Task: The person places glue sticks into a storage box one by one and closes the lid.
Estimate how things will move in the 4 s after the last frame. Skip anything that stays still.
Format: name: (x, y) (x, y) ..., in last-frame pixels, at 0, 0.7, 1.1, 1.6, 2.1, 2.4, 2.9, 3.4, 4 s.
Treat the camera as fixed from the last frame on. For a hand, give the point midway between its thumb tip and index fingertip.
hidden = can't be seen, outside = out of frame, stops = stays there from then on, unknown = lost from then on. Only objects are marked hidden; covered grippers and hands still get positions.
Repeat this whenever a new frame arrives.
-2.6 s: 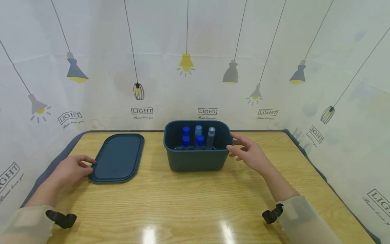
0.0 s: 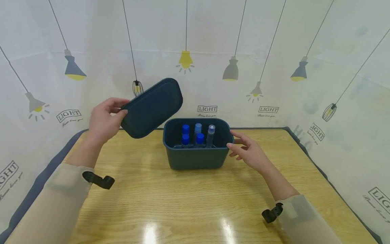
dark blue storage box lid: (152, 108) (186, 106) (196, 111) (199, 113) (198, 125) (198, 130) stops
left hand: (132, 107) (166, 102) (175, 108) (179, 114) (178, 135) (178, 144) (179, 148) (179, 149) (171, 132)
right hand: (228, 136) (228, 136) (232, 125) (227, 114) (226, 132) (225, 140) (226, 144) (226, 144) (227, 134)

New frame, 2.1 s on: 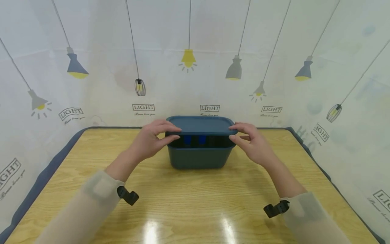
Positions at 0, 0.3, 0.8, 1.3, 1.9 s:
left hand: (180, 135) (181, 143) (181, 147) (181, 149) (173, 132)
right hand: (229, 132) (228, 140) (228, 144) (229, 144) (230, 134)

